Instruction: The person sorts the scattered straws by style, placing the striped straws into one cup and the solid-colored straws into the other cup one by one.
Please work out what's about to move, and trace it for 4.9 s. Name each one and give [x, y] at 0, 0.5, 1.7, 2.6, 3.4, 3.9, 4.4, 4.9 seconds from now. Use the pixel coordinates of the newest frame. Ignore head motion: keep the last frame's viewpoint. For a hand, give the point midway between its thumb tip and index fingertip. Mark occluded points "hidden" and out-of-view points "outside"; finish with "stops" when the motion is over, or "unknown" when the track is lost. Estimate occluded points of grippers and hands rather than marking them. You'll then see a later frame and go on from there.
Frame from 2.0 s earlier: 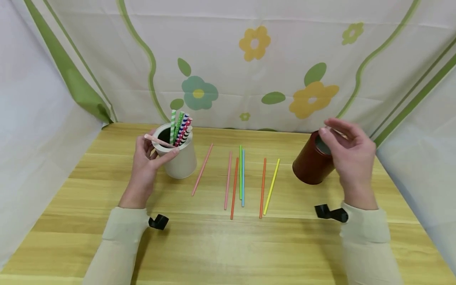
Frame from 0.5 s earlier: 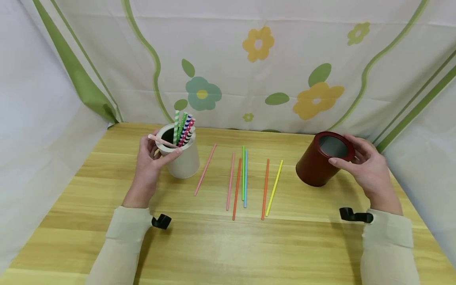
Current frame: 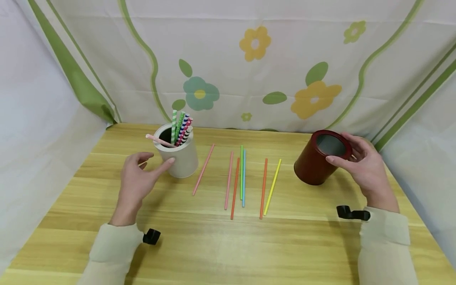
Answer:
solid pink straw: [204, 169] [204, 169] hidden [221, 181] [239, 152] [268, 119] [301, 112] [313, 128]
left hand: [160, 156] [194, 189] [214, 168] [220, 167] [235, 139] [265, 110] [298, 103] [313, 120]

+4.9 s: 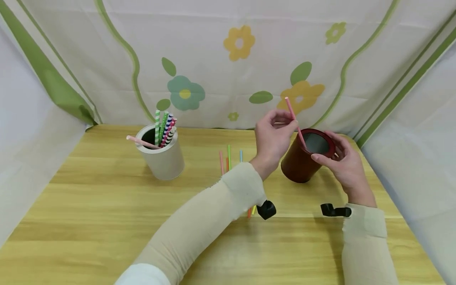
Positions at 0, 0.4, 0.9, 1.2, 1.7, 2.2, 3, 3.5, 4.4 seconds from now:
solid pink straw: [298, 127] [302, 134] [303, 137] [303, 143] stops
solid pink straw: [222, 162] [222, 162] [222, 162] [222, 162] [222, 162] [222, 162] [222, 162] [222, 182] [222, 182]
left hand: [297, 119] [304, 129] [306, 133] [303, 132] [281, 131] [237, 140] [218, 161] [221, 165] [219, 165]

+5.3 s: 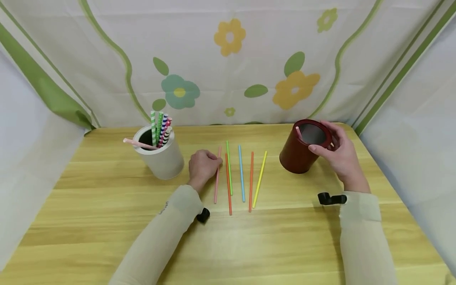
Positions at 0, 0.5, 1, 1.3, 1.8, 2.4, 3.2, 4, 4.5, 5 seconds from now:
solid pink straw: [217, 174] [219, 174] [219, 174] [219, 175] [216, 173] [227, 155] [247, 121] [271, 99] [286, 113] [301, 129]
left hand: [217, 162] [217, 164] [216, 164] [218, 162] [216, 156] [223, 139] [244, 112] [267, 91] [285, 106] [303, 125]

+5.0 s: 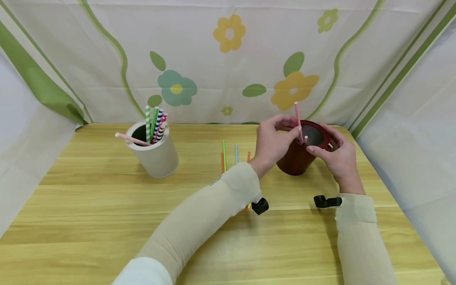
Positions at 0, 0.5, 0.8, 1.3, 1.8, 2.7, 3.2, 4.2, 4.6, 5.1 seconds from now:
solid orange straw: [222, 163] [222, 163] [222, 163] [222, 163] [222, 163] [222, 163] [223, 184] [221, 183] stops
left hand: [302, 124] [304, 129] [301, 129] [290, 132] [266, 141] [220, 162] [223, 166] [222, 165] [221, 164] [219, 161]

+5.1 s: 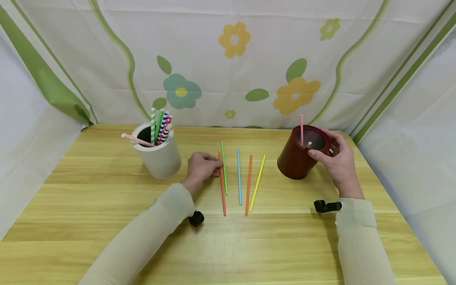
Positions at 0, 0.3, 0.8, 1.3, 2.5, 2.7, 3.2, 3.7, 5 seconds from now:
solid orange straw: [222, 184] [221, 183] [225, 164] [234, 140] [267, 107] [276, 107] [290, 118] [295, 127] [299, 136]
left hand: [221, 163] [218, 161] [215, 140] [221, 118] [255, 86] [265, 88] [280, 98] [288, 111] [300, 130]

